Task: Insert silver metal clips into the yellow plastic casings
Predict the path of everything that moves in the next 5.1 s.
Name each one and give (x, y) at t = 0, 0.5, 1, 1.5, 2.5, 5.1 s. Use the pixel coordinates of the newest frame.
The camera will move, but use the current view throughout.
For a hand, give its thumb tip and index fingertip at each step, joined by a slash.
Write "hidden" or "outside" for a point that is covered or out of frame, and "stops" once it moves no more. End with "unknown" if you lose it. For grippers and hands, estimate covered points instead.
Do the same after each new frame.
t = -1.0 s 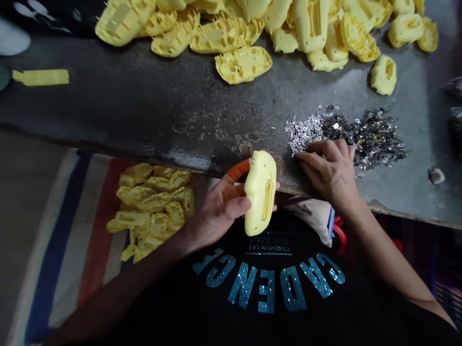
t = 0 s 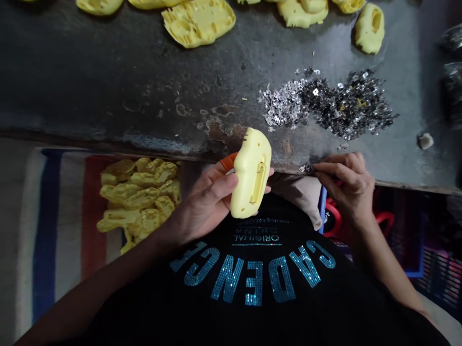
yellow plastic casing: (250, 173) (266, 180) (274, 201) (278, 217) (280, 211) hidden
yellow plastic casing: (199, 21) (199, 21) (199, 21) (199, 21) (199, 21) (242, 227)
silver metal clip: (306, 168) (302, 168) (298, 191) (300, 214) hidden hidden
left hand: (243, 171)/(262, 157) (261, 178)/(271, 162) (269, 177)/(301, 189) (286, 179)/(303, 233) (286, 179)/(310, 208) unknown
right hand: (316, 169)/(312, 167) (309, 168)/(305, 168) (303, 192)/(302, 192) (315, 216)/(303, 216) (324, 202)/(306, 202) (248, 236)/(243, 209)

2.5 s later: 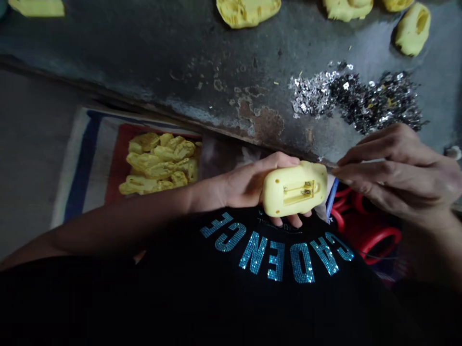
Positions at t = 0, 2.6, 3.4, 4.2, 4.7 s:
yellow plastic casing: (248, 10) (271, 176) (295, 168) (291, 175) (285, 182)
silver metal clip: hidden hidden hidden (330, 155) (311, 157)
right hand: (340, 183)/(325, 177) (268, 195)/(263, 178) (353, 145)/(352, 151) (336, 160)/(339, 156) (314, 164)/(314, 163)

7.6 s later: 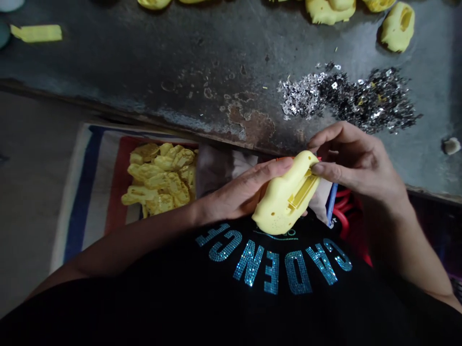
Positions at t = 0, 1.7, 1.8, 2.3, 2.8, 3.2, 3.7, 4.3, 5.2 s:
yellow plastic casing: (287, 193) hidden (242, 121) (263, 134) (266, 147) (274, 158) (281, 172) (280, 172) (300, 161)
right hand: (306, 171)/(308, 154) (304, 131)/(301, 127) (322, 118)/(317, 118) (336, 137)/(333, 138) (323, 134)/(317, 133) (323, 138)/(318, 138) (301, 169)/(288, 168) (303, 171)/(288, 171) (311, 162)/(326, 124)

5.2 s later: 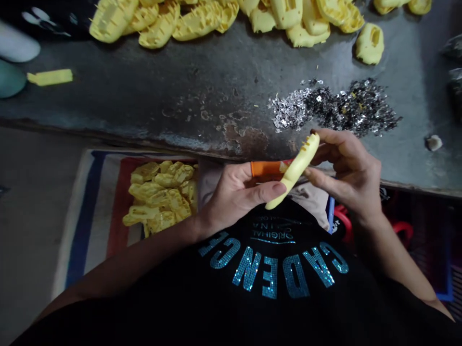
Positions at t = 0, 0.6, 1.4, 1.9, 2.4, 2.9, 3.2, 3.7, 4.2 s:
yellow plastic casing: (293, 171) (267, 161) (280, 180) (281, 180) (282, 179) (284, 179) (280, 180) (274, 190) (280, 202)
left hand: (287, 188)/(290, 165) (264, 156)/(270, 144) (271, 163)/(294, 163) (270, 162)/(298, 162) (273, 162)/(301, 165) (277, 172)/(297, 160) (270, 172)/(285, 164) (266, 180)/(294, 171) (270, 191)/(302, 178)
right hand: (304, 170)/(313, 136) (308, 170)/(305, 170) (298, 176)/(305, 173) (303, 169)/(308, 172) (301, 168)/(304, 171) (292, 168)/(299, 175) (291, 171)/(290, 172) (295, 182)/(278, 175) (308, 190)/(289, 190)

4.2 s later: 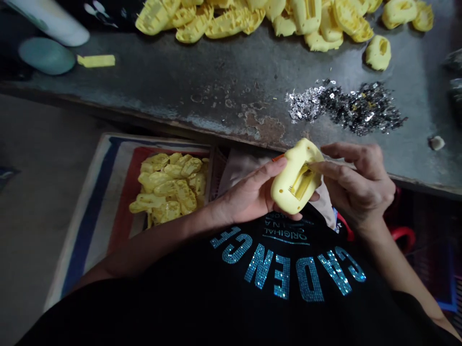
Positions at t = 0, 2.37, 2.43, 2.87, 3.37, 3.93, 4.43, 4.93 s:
yellow plastic casing: (307, 14) (305, 15) (304, 17) (295, 28) (304, 126) (303, 140) (290, 128) (289, 161)
right hand: (322, 168)/(307, 162) (285, 23)/outside (283, 25)/outside (290, 57)/(304, 10) (320, 170)/(322, 144) (375, 134)/(373, 137) (327, 150)/(326, 146) (326, 142)/(321, 146)

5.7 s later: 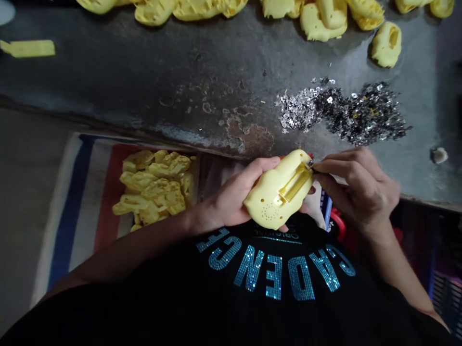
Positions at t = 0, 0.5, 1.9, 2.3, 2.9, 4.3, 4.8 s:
yellow plastic casing: (280, 190) (281, 191) (276, 186) (280, 185) (230, 151) hidden hidden
left hand: (283, 157)/(309, 164) (283, 159)/(305, 166) (280, 192)/(292, 159) (286, 186)/(295, 171) (246, 194)/(251, 129) unknown
right hand: (314, 174)/(308, 169) (311, 178)/(300, 175) unknown

